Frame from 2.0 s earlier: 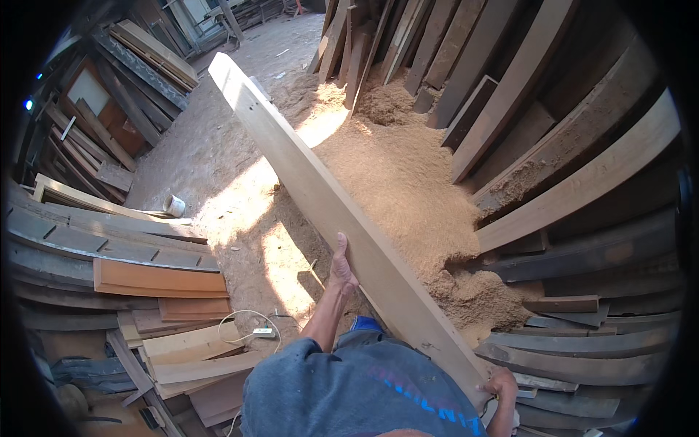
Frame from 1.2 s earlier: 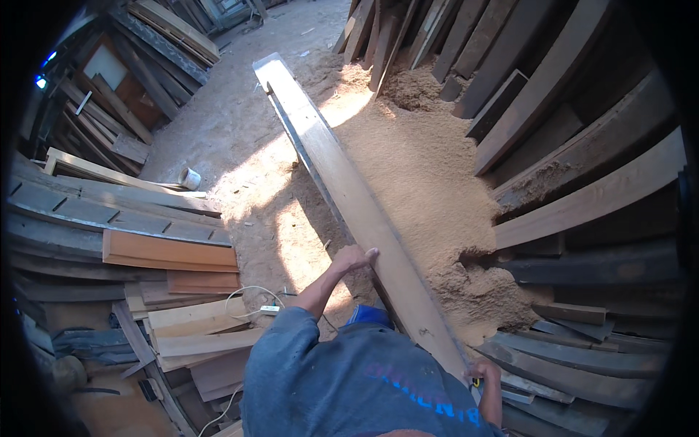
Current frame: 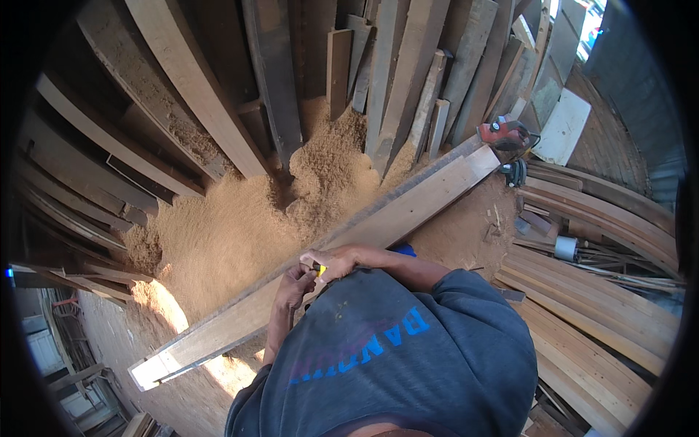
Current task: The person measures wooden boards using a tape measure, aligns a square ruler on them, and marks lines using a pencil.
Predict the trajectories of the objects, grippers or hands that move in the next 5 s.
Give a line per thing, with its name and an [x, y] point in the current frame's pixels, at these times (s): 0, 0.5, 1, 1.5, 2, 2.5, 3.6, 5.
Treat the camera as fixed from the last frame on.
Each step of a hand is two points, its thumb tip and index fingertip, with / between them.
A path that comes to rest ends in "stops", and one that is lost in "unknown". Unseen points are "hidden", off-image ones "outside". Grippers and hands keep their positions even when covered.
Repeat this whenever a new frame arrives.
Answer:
yellow and black tape measure: [318, 269] [334, 252] [359, 244] [307, 280] [319, 290] [351, 251] [478, 159] [455, 177]
left hand: [313, 274]/[311, 273] [222, 310]/[229, 304] [221, 317]/[227, 315] [240, 309]/[245, 306] [205, 343]/[209, 340] [243, 314]/[244, 309] [288, 282]/[289, 280] [404, 201]/[410, 201]
right hand: [322, 279]/[305, 256] [333, 255]/[333, 251] [371, 230]/[365, 228] [309, 274]/[308, 272] [324, 276]/[322, 272] [356, 251]/[347, 245] [476, 171]/[465, 164] [452, 187]/[439, 183]

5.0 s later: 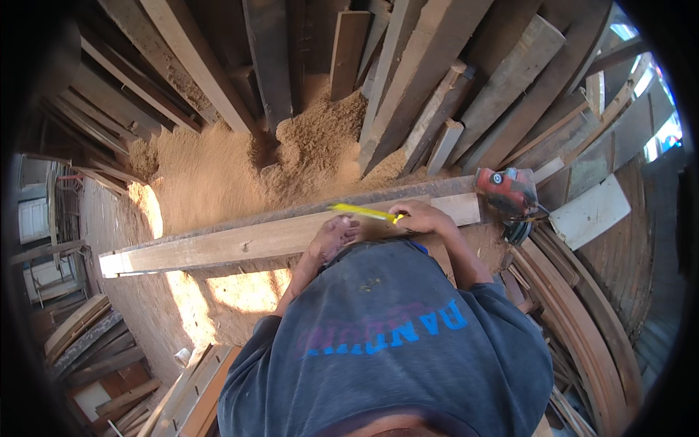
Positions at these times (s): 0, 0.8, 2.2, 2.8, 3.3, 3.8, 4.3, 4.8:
long tan wooden board: [286, 238] [249, 239] [244, 249] [221, 231] [174, 259] [90, 198] [140, 41] [201, 10]
yellow and black tape measure: [400, 219] hidden [460, 210] stops
left hand: [338, 216]/[348, 218] [255, 259]/[264, 259] [230, 261]/[241, 249] [179, 260]/[186, 236] [124, 277]/[124, 261] [79, 236]/[79, 198] [172, 81]/[172, 72] [203, 24]/[204, 21]
right hand: [399, 225]/[391, 213] [427, 186]/[431, 185] [310, 247]/[322, 224] [308, 225]/[308, 191] [272, 225]/[264, 200] [230, 170]/[230, 145] [307, 176]/[318, 167] [344, 192]/[356, 189]

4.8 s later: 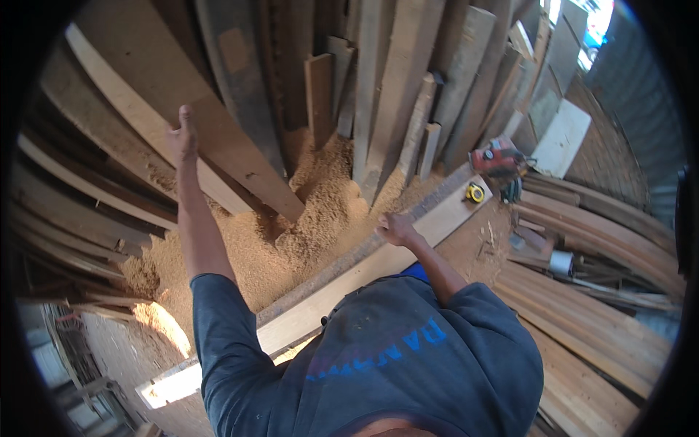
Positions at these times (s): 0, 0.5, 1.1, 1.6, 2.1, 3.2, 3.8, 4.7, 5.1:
long tan wooden board: [175, 93] [192, 117] stops
red electric planer: [497, 160] [497, 160] [506, 162] [495, 165] [523, 242] [511, 243] [501, 252] [506, 248] [506, 248]
left hand: [185, 108]/[179, 107] [253, 182]/[239, 181] [409, 271]/[393, 238] [420, 260]/[395, 227] [419, 257]/[396, 224] [404, 263]/[391, 226] [389, 274]/[371, 235] [416, 261]/[393, 228] [422, 260]/[399, 228]
right hand: [377, 230]/[383, 223] [405, 246]/[410, 236] [515, 174]/[524, 160] [508, 168]/[508, 160] [527, 247]/[526, 246] [513, 253]/[514, 251] [502, 265]/[503, 264] [463, 219]/[461, 192] [471, 200]/[472, 191]

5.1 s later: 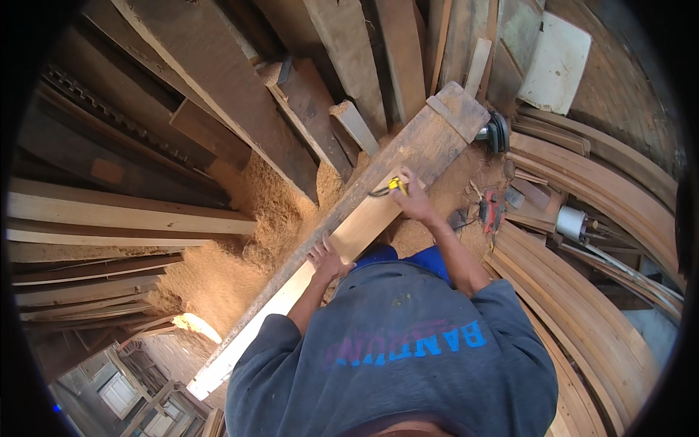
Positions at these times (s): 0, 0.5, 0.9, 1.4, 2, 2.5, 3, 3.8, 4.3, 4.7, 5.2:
yellow and black tape measure: [398, 186] [396, 224] [408, 216] [422, 227] [423, 205] [384, 172] [486, 169] [430, 201] [457, 215] [429, 216] [429, 219]
short white wood block: [356, 128] [356, 128] [356, 128] [356, 131] [353, 142] [369, 137] [468, 142] [374, 191] [370, 186] stops
left hand: [353, 264]/[324, 235] [387, 223]/[385, 225] [370, 190]/[360, 177] [359, 123]/[339, 104] [343, 139]/[335, 127] [313, 194]/[301, 194] [373, 247]/[351, 205] [360, 243]/[344, 199] [418, 225]/[415, 195] [424, 211]/[427, 211] [373, 167]/[372, 168]
right hand: [391, 195]/[397, 177] [392, 228]/[395, 217] [403, 223]/[411, 201] [418, 231]/[421, 215] [420, 208]/[411, 205] [386, 148]/[372, 152] [470, 168]/[467, 166] [420, 206]/[426, 189] [447, 203]/[450, 191] [421, 222]/[425, 186] [419, 228]/[425, 204]

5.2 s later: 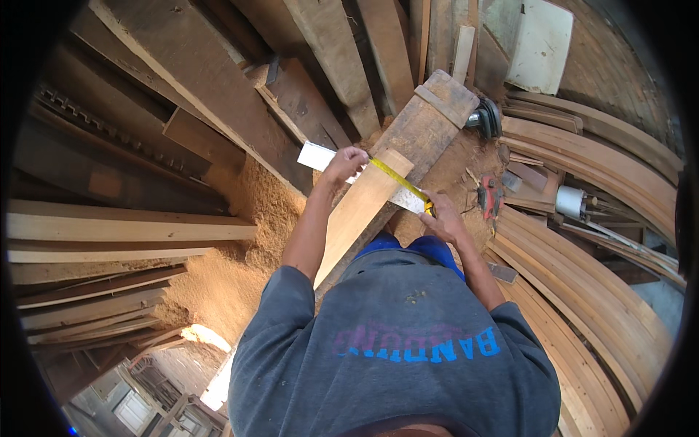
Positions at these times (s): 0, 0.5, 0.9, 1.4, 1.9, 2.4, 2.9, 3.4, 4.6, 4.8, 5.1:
long pale wooden board: [328, 257] [328, 257] [328, 257] [328, 257] [294, 303] [268, 339] [264, 336] [266, 332] [272, 326] [274, 328] [277, 319]
yellow and black tape measure: [429, 206] [433, 210] [434, 209] [438, 194] [435, 159] [424, 144] [425, 140] [425, 129] [430, 134] [429, 131] [447, 130]
left hand: [370, 159]/[369, 160] [378, 156]/[376, 155] [378, 156]/[375, 155] [401, 230]/[395, 199] [330, 262]/[300, 266] [285, 301]/[292, 299] [281, 304]/[285, 298] [266, 298]/[277, 325] [271, 303]/[278, 332] [272, 307]/[279, 335] [276, 300]/[280, 327]
right hand: [420, 216]/[424, 192] [425, 215]/[432, 194] [426, 215]/[432, 195] [431, 200]/[431, 184] [431, 168]/[429, 152] [417, 144]/[421, 134] [416, 141]/[419, 136] [417, 137]/[410, 128] [411, 131]/[412, 122] [412, 129]/[412, 121] [427, 124]/[429, 119]

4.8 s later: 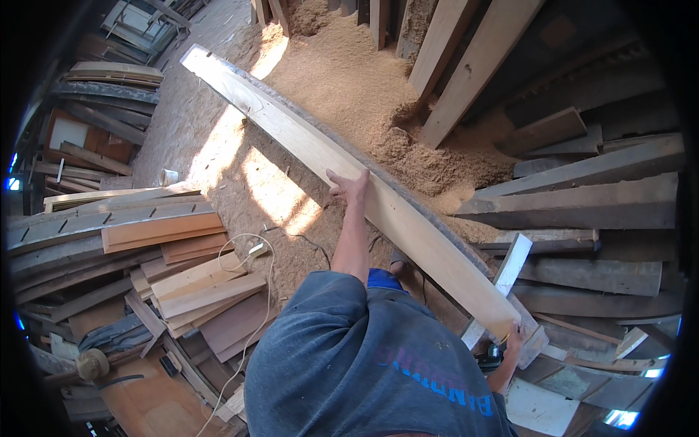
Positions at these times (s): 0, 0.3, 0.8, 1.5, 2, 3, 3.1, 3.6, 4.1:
long pale wooden board: [349, 178] [359, 180] [392, 211] [387, 200] [451, 253] stops
yellow and black tape measure: [509, 334] [507, 348] [503, 341] [514, 327] [444, 253] [450, 221] [449, 220] [447, 206] [449, 220]
left hand: [369, 172]/[326, 172] [375, 176]/[334, 173] [362, 166]/[321, 169] [372, 165]/[332, 163] [454, 242]/[461, 240] [436, 233]/[463, 215] [435, 231]/[461, 213] [432, 217]/[457, 198] [435, 231]/[459, 209]
right hand: [514, 322]/[517, 320] [515, 334]/[516, 334] [510, 325]/[514, 326] [512, 313]/[521, 316] [459, 248]/[462, 247] [377, 358]/[373, 355] [369, 357]/[365, 354] [377, 333]/[379, 336] [376, 339]/[374, 339]

